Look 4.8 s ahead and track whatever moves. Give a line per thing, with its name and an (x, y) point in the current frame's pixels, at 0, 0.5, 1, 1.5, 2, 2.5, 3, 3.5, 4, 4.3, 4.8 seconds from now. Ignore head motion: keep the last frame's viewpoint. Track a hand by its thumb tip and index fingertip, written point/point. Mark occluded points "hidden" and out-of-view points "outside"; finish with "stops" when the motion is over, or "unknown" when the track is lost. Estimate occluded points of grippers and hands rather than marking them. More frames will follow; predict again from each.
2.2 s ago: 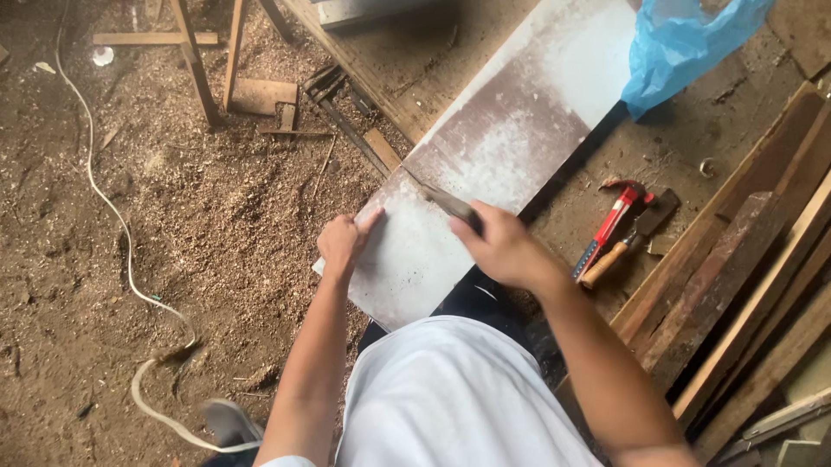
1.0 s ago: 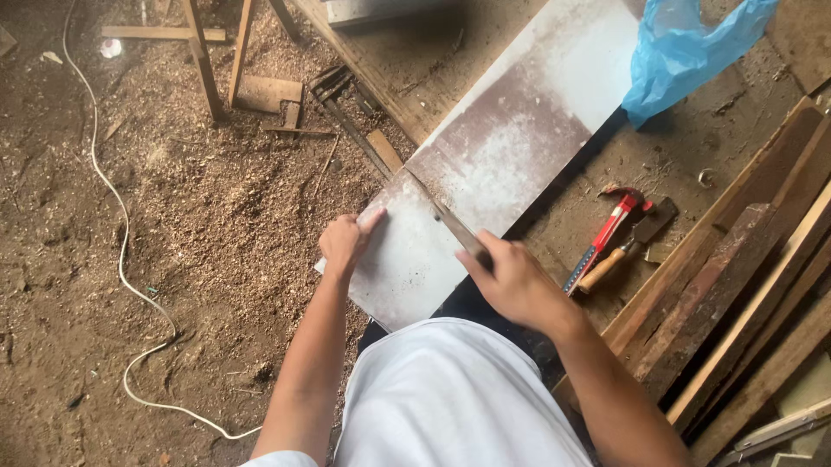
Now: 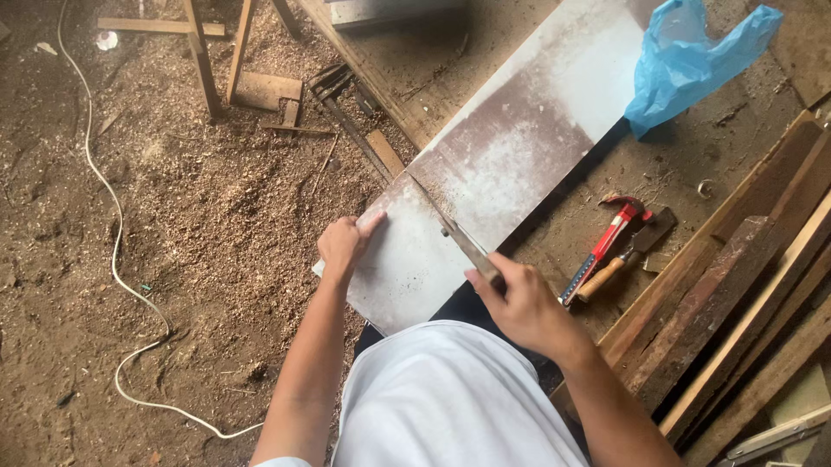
hand saw with wooden handle: (453, 230) (422, 200) (409, 187) (450, 236) (417, 198) (422, 198) (450, 227) (420, 197) (429, 204) (414, 190) (435, 199)
long white and brown board: (504, 148) (497, 152) (498, 149) (495, 151) (502, 142) (510, 145) (487, 137) (487, 139) (485, 136) (484, 138) (494, 139)
right hand: (469, 274)/(489, 288) (426, 229)/(440, 232) (408, 196)/(424, 207) (468, 286)/(489, 298) (422, 225)/(439, 233) (429, 213)/(445, 223) (477, 269)/(490, 274) (425, 216)/(447, 226) (437, 235)/(458, 246) (418, 218)/(434, 220) (442, 225)/(464, 236)

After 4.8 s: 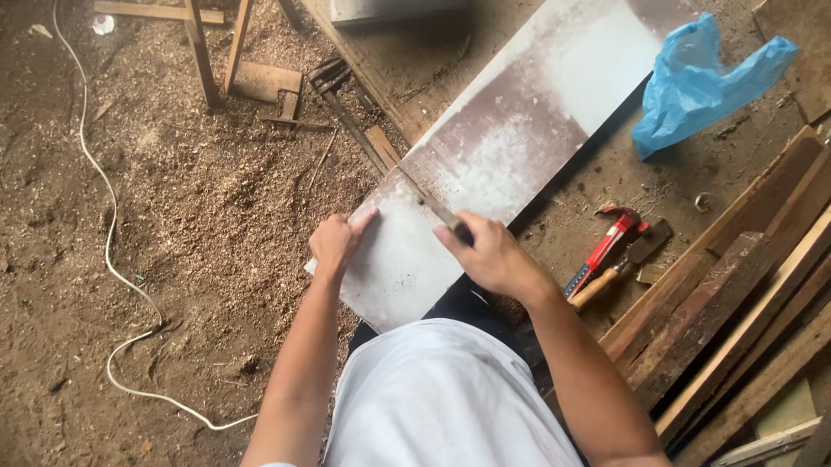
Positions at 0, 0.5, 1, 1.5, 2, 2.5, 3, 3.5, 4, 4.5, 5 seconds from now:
hand saw with wooden handle: (431, 202) (433, 213) (466, 249) (422, 197) (444, 237) (404, 187) (444, 243) (424, 215) (429, 218) (451, 252) (411, 201)
right hand: (437, 229)/(460, 240) (439, 242)/(462, 255) (486, 300)/(508, 317) (423, 209)/(445, 224) (458, 285)/(482, 295) (398, 197)/(419, 213) (454, 284)/(473, 298) (432, 246)/(451, 260) (435, 246)/(447, 250) (467, 306)/(492, 321) (414, 223)/(433, 230)

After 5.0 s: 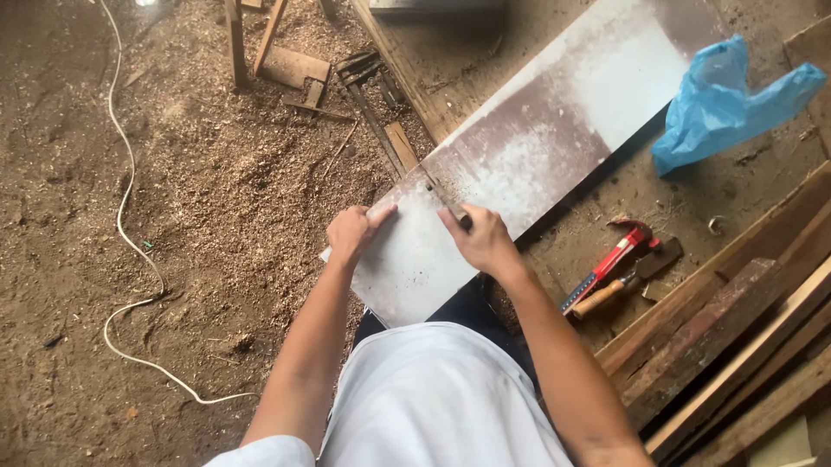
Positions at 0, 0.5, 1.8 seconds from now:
hand saw with wooden handle: (438, 191) (467, 222) (489, 247)
right hand: (439, 213)/(455, 222) (476, 258)/(491, 275) (508, 297)/(531, 327)

